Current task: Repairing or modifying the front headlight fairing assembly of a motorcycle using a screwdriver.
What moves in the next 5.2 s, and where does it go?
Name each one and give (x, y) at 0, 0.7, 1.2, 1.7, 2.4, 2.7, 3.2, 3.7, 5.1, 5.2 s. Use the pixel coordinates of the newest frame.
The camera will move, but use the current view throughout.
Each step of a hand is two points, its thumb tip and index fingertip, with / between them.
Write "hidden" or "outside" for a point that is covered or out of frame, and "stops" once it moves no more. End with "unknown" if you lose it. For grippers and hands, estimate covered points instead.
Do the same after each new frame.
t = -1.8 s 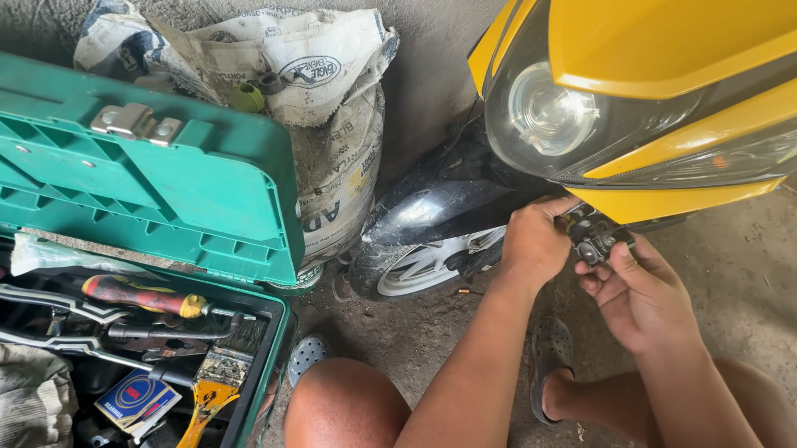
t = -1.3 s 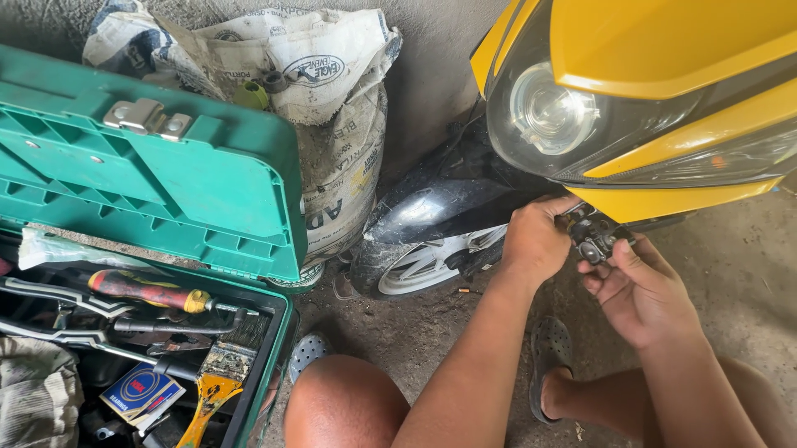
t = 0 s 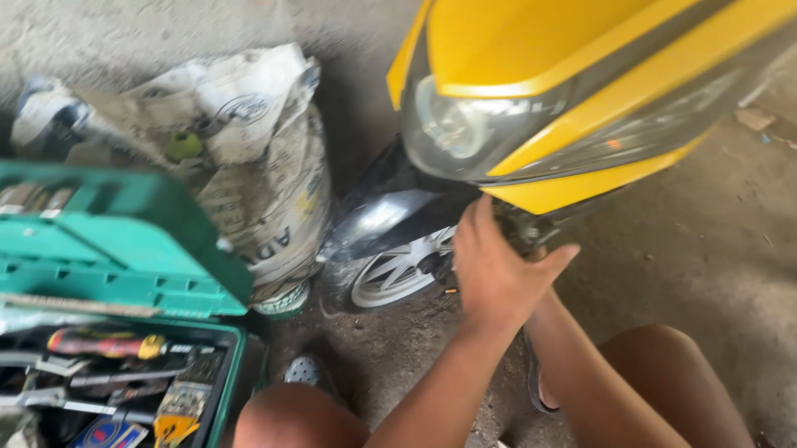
stubby black and yellow screwdriver: hidden (502, 225) (487, 219) (497, 205) (506, 206) (505, 208) (497, 215) (482, 218) stops
left hand: (569, 248)/(500, 191) (552, 247)/(521, 227) (545, 242)/(513, 232) (546, 237)/(509, 220) (539, 233)/(507, 216) (545, 236)/(508, 219) (553, 248)/(510, 228) (525, 258)/(500, 228) (468, 223)/(477, 227) (468, 222)/(478, 226)
right hand: (505, 228)/(488, 222) (525, 233)/(502, 234) (522, 233)/(502, 237) (494, 225)/(470, 221) (525, 251)/(505, 245) (541, 258)/(522, 250) (497, 237)/(479, 225) (504, 237)/(488, 223) (560, 223)/(531, 212) (562, 223)/(531, 214)

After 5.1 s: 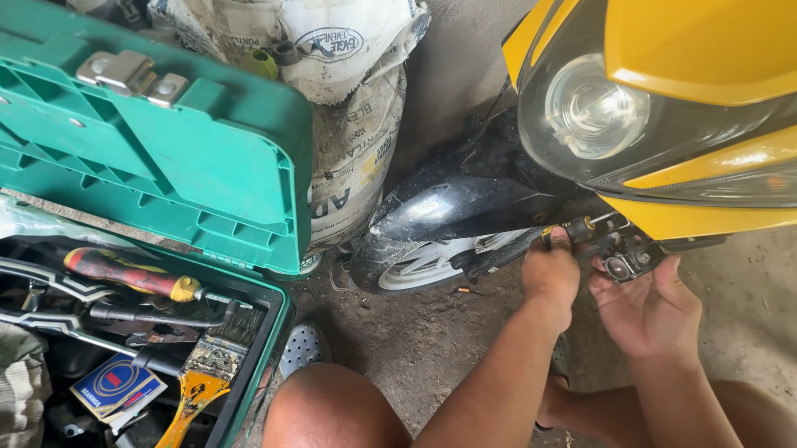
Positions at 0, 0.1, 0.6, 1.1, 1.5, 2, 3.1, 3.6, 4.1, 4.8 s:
small black auxiliary light with bracket: (629, 256) (631, 258) (632, 255) (634, 254) (639, 254) (646, 256) (725, 249) (715, 250) (662, 256) (657, 252)
left hand: (560, 230)/(560, 236) (560, 230)/(562, 235) (560, 228)/(571, 235) (561, 227)/(574, 235) (563, 226)/(575, 235) (563, 229)/(581, 241) (560, 235)/(570, 241) (558, 236)/(567, 239) (564, 233)/(579, 246) (616, 226)/(624, 203)
right hand: (682, 256)/(639, 236) (684, 256)/(640, 238) (681, 259)/(648, 236) (685, 255)/(646, 235) (692, 251)/(646, 236) (635, 270)/(628, 250) (623, 268)/(672, 247) (624, 269)/(662, 247) (574, 253)/(577, 241) (570, 245)/(564, 230)

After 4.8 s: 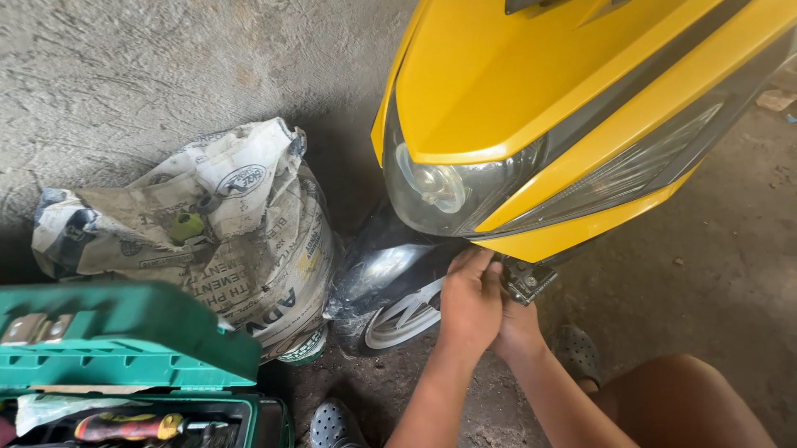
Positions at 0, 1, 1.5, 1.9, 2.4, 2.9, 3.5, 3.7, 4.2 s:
left hand: (495, 267)/(497, 243) (499, 251)/(504, 244) (499, 252)/(506, 249) (503, 253)/(514, 254) (498, 256)/(504, 247) (495, 261)/(502, 260) (491, 265)/(495, 257) (493, 264)/(494, 261) (497, 248)/(504, 240)
right hand: (490, 278)/(484, 263) (504, 267)/(477, 255) (494, 268)/(466, 259) (507, 272)/(474, 255) (462, 285)/(461, 283) (471, 281)/(460, 280) (464, 288)/(461, 290) (467, 286)/(460, 289) (510, 307)/(507, 309)

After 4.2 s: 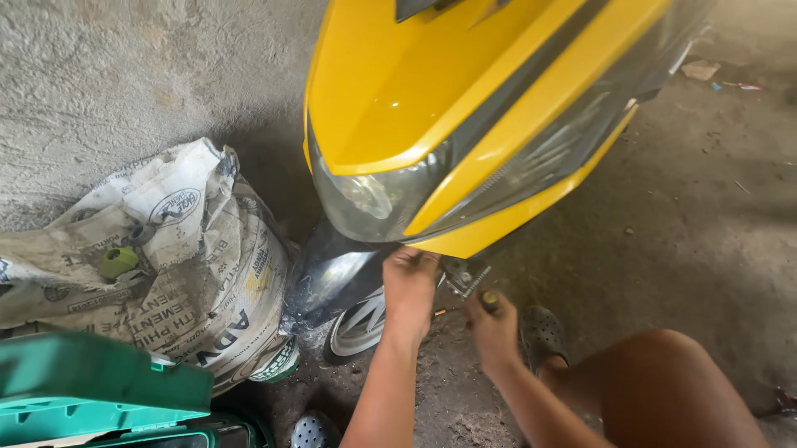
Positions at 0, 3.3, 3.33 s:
motorcycle front wheel with black fender: (349, 306) (437, 370) (440, 369)
left hand: (441, 246)/(448, 237) (457, 363)/(418, 363) (452, 354)/(415, 356)

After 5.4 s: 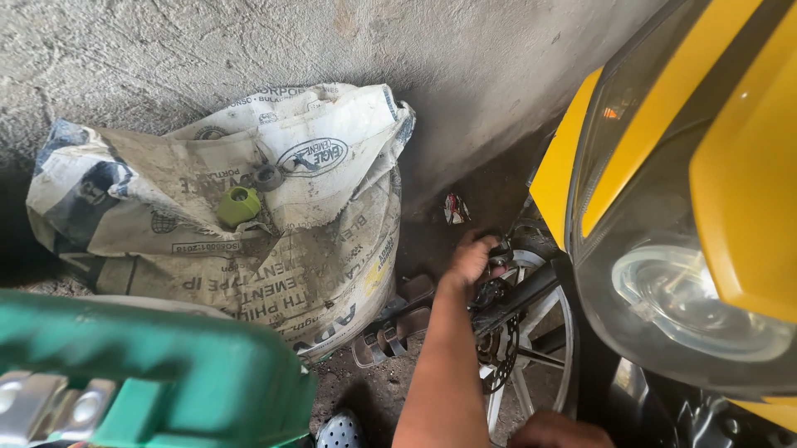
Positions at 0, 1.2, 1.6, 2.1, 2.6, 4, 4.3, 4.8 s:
stubby black and yellow screwdriver: hidden (527, 266) (529, 253) (534, 238) (543, 252) (540, 244) stops
small black auxiliary light with bracket: (497, 251) (505, 240) (489, 243) (488, 185) (507, 187) (506, 193) (507, 189) (508, 186)
left hand: (496, 241)/(493, 232) (499, 239)/(493, 237) (500, 248)/(497, 254) (514, 193)/(495, 162) (533, 200)/(525, 161) (511, 186)/(511, 159) (509, 185)/(509, 161) (512, 179)/(515, 155)
right hand: (543, 436)/(526, 442) (531, 236)/(526, 240) (508, 234)/(510, 240) (550, 197)/(546, 205) (560, 215)/(552, 214) (554, 211)/(545, 204) (551, 209)/(546, 203) (552, 213)/(553, 202)

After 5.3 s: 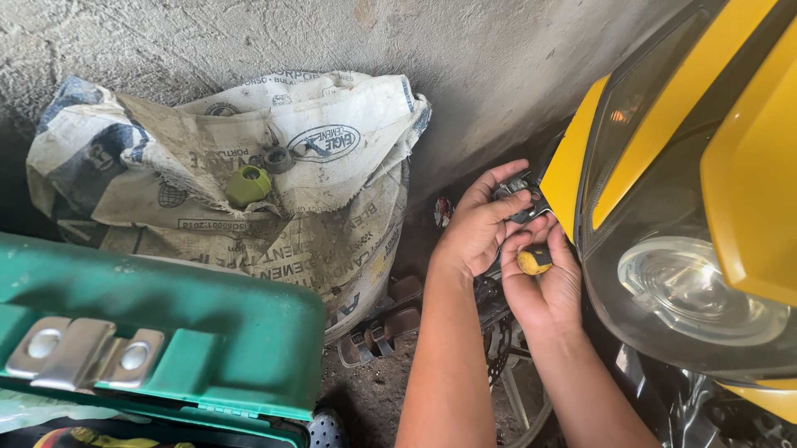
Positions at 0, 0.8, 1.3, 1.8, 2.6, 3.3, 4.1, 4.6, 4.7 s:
left hand: (526, 195)/(526, 165) (528, 214)/(527, 171) (528, 212)/(521, 168) (529, 220)/(522, 172) (529, 216)/(525, 166) (528, 219)/(523, 175) (509, 202)/(519, 176) stops

